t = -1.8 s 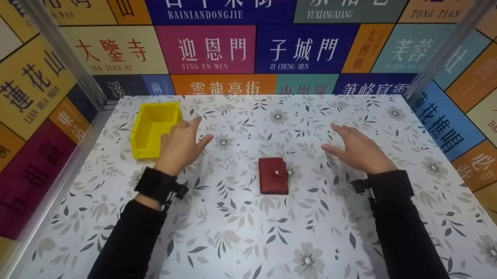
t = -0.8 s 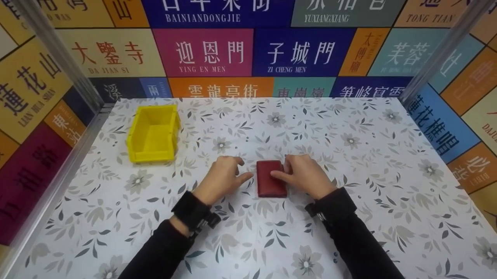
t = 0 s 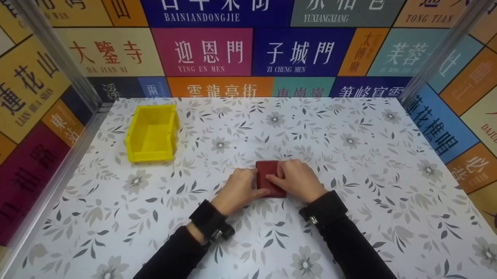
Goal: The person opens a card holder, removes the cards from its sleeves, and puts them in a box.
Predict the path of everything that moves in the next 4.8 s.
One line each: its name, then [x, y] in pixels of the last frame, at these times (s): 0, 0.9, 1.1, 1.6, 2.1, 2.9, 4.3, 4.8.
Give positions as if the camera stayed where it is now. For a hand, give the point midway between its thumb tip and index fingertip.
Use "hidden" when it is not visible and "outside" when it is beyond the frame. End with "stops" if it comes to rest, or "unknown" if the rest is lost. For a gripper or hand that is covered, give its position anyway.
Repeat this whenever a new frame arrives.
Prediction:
left hand: [270, 182] [270, 175] [270, 175] [270, 176] [270, 176] [270, 175] [287, 178] [286, 174]
right hand: [279, 175] [281, 171] [281, 171] [288, 171] [301, 172] [308, 179] stops

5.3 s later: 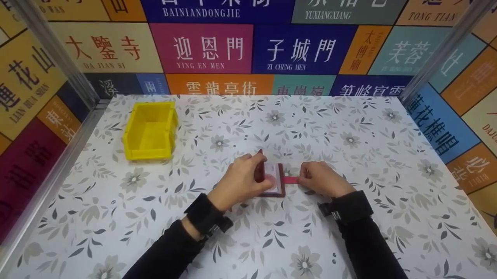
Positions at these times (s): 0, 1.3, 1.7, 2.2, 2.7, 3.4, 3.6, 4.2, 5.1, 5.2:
red card holder: [269, 177] [258, 178] stops
left hand: [273, 170] [240, 170] [239, 173] [238, 174] [242, 175] [253, 175] [256, 175] [260, 170] stops
right hand: [307, 177] [307, 177] [308, 177] [307, 177] [293, 171] [277, 172] stops

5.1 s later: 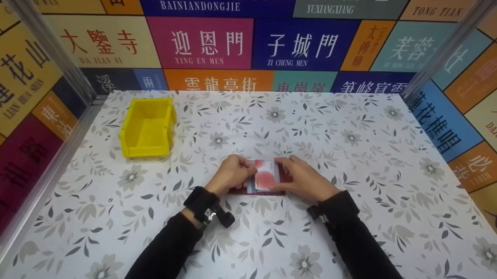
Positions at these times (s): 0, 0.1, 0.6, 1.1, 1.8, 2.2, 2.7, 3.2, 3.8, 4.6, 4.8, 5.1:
white card with red circle: [265, 175] [265, 175] [264, 176] [264, 177] [262, 176] [258, 176] [254, 176] [249, 174] [238, 169] [210, 152] [199, 147] [181, 137]
left hand: [259, 169] [259, 169] [258, 169] [257, 171] [257, 170] [254, 170] [250, 169] [245, 167] [235, 162] [204, 146] [193, 140] [175, 131]

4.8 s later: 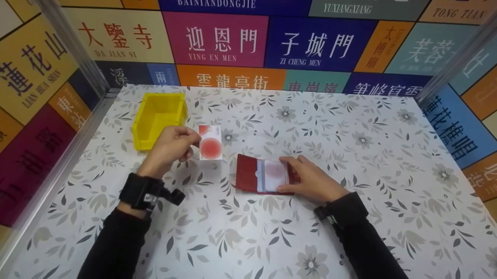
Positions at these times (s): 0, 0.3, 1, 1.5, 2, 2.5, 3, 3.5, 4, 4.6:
white card with red circle: [210, 143] [193, 132] [158, 118] [162, 123] [161, 130] stops
left hand: [204, 136] [187, 126] [155, 111] [158, 119] [160, 120] [159, 124] [198, 128] [267, 171] [274, 167] [260, 169]

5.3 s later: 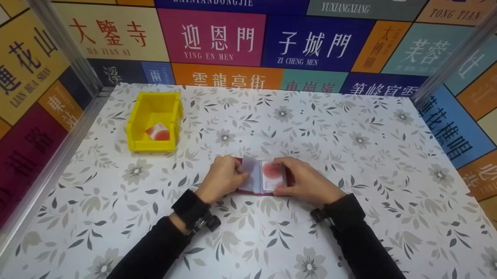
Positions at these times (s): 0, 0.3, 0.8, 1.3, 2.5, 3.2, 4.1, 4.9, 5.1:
white card with red circle: [272, 176] [272, 176] [272, 176] [272, 176] [273, 177] [270, 177] [264, 177] [258, 176] [256, 174]
left hand: [246, 174] [246, 174] [253, 172] [264, 172] [267, 174] [264, 174] [258, 173] [253, 172] [252, 169]

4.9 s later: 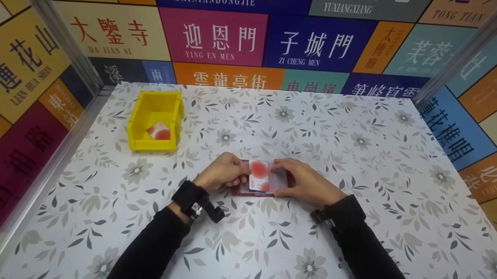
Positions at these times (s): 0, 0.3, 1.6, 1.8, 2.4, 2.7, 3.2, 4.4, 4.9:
white card with red circle: [259, 176] [257, 175] [174, 111] [160, 110] [152, 118] [153, 124] [159, 129] stops
left hand: [254, 172] [253, 169] [171, 112] [158, 112] [150, 117] [152, 123] [156, 126] [256, 171] [264, 186]

